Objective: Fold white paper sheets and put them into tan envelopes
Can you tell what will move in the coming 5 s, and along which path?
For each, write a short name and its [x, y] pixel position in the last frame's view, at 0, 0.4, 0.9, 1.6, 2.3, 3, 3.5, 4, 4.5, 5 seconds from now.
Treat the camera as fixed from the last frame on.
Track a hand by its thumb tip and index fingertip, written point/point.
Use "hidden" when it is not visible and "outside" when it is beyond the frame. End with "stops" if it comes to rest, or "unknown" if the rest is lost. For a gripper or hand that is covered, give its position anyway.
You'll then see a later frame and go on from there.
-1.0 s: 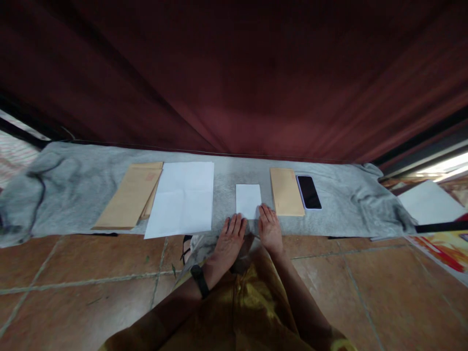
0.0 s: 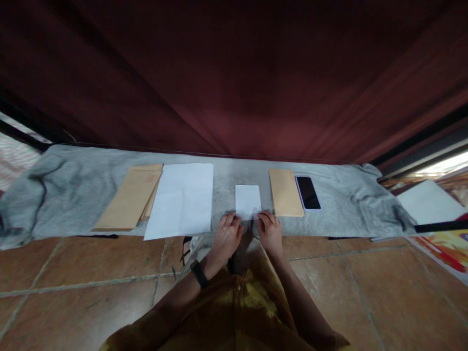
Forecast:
tan envelope with red stamp box: [129, 198] [129, 198] [129, 198] [129, 198] [129, 198] [129, 198] [129, 198] [128, 200] [127, 201] [99, 191]
left hand: [241, 226]/[242, 220] [239, 219]/[238, 208] [238, 217]/[236, 205] [241, 218]/[238, 218] unknown
right hand: [260, 221]/[257, 216] [259, 216]/[260, 210] [259, 215]/[261, 211] [259, 212]/[259, 213] [257, 217]/[258, 222] [255, 211]/[253, 210] [253, 211]/[253, 212] [257, 209]/[259, 208] [258, 210]/[261, 207] [259, 212]/[261, 207]

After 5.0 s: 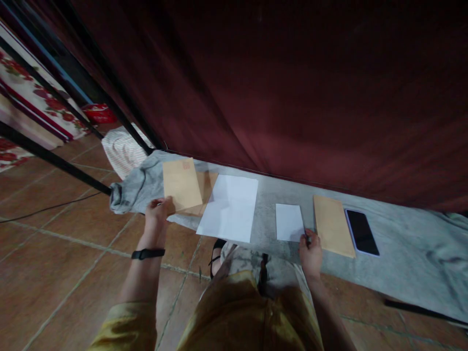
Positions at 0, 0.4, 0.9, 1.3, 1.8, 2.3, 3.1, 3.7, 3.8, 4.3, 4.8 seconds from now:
tan envelope with red stamp box: [182, 185] [213, 198] [235, 214] [240, 218] stops
left hand: [174, 197]/[167, 203] [223, 215]/[212, 220] [254, 234]/[247, 233] [239, 237]/[231, 237] [249, 246]/[255, 215] [247, 247]/[256, 212] [247, 242]/[259, 211] [248, 245]/[266, 217] [248, 244]/[266, 217] [251, 240]/[267, 219] [250, 237]/[266, 215]
right hand: [303, 236]/[304, 231] [303, 238]/[306, 232] [264, 228]/[259, 227] [268, 235]/[265, 233] [267, 234]/[263, 231] [267, 234]/[263, 233] [271, 233]/[266, 232] [267, 235]/[266, 235] [267, 235]/[267, 236] [267, 236]/[267, 238] [265, 232]/[264, 225]

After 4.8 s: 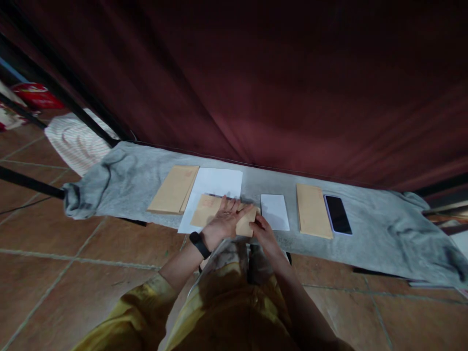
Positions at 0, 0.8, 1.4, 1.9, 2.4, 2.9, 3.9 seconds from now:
left hand: [235, 231]/[250, 207] [231, 233]/[243, 204] [230, 231]/[241, 203] [266, 245]/[269, 228] [267, 248]/[268, 230] stops
right hand: [250, 225]/[248, 218] [250, 222]/[246, 217] [261, 228]/[256, 220] [271, 242]/[266, 227] [281, 242]/[278, 228] [272, 234]/[268, 223] [262, 213]/[258, 206]

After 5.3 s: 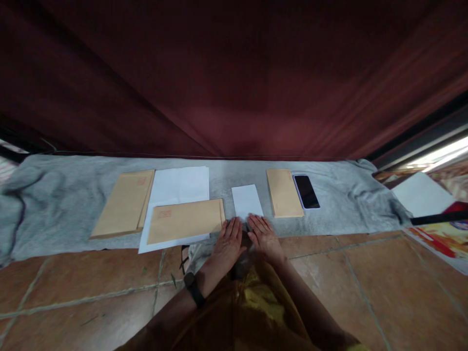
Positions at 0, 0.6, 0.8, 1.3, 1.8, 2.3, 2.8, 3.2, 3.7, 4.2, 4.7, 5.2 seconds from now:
small folded white paper: [246, 202] [246, 202] [246, 202] [246, 203] [248, 205] [244, 207] [242, 205] [239, 206] [237, 205] [236, 207] stops
left hand: [242, 244]/[243, 225] [242, 244]/[243, 224] [241, 244]/[243, 224] [241, 244]/[243, 225] [237, 243]/[240, 222] [209, 237]/[208, 204] [209, 237]/[211, 202] stops
right hand: [250, 233]/[246, 219] [260, 232]/[259, 218] [261, 231]/[259, 218] [257, 208]/[259, 203] [255, 210]/[255, 214] [247, 219]/[247, 222] [244, 219]/[242, 222] [239, 219]/[238, 223] [232, 214]/[233, 221] [224, 220]/[228, 224] [254, 206]/[257, 204] [249, 216]/[249, 210]

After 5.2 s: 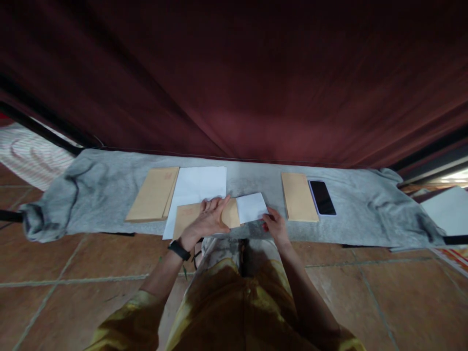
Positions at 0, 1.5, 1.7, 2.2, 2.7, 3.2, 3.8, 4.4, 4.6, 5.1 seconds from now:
tan envelope with red stamp box: [207, 216] [217, 215] [216, 216] [218, 216] [219, 216] [218, 216] [218, 218] [242, 195] [255, 196] [255, 199]
left hand: [227, 231]/[228, 196] [233, 232]/[240, 199] [233, 232]/[240, 199] [233, 232]/[240, 199] [233, 231]/[240, 198] [232, 232]/[239, 209] [230, 234]/[244, 224] [237, 235]/[255, 224] [246, 234]/[265, 223] [249, 237]/[263, 227]
right hand: [263, 215]/[263, 209] [253, 223]/[248, 217] [251, 223]/[244, 217] [249, 224]/[242, 218] [251, 225]/[245, 220] [252, 223]/[247, 221] [245, 203]/[243, 203] [263, 214]/[266, 215] [268, 219]/[272, 218] [269, 229]/[268, 219]

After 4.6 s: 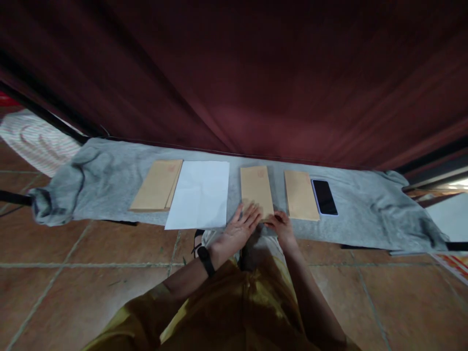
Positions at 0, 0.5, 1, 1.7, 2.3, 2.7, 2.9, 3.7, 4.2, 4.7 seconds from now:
left hand: [247, 229]/[266, 219] [249, 232]/[264, 223] [252, 232]/[262, 223] [253, 230]/[259, 223] [244, 225]/[251, 220] [253, 227]/[257, 220] [253, 229]/[262, 219] [257, 242]/[262, 222] [257, 243]/[262, 222] [254, 241]/[260, 222]
right hand: [269, 215]/[273, 215] [269, 226]/[268, 215] [270, 227]/[266, 218] [270, 228]/[266, 220] [267, 225]/[263, 221] [267, 223]/[264, 222] [267, 223]/[264, 221] [266, 222]/[265, 221] [266, 221]/[265, 221] [265, 229]/[262, 218]

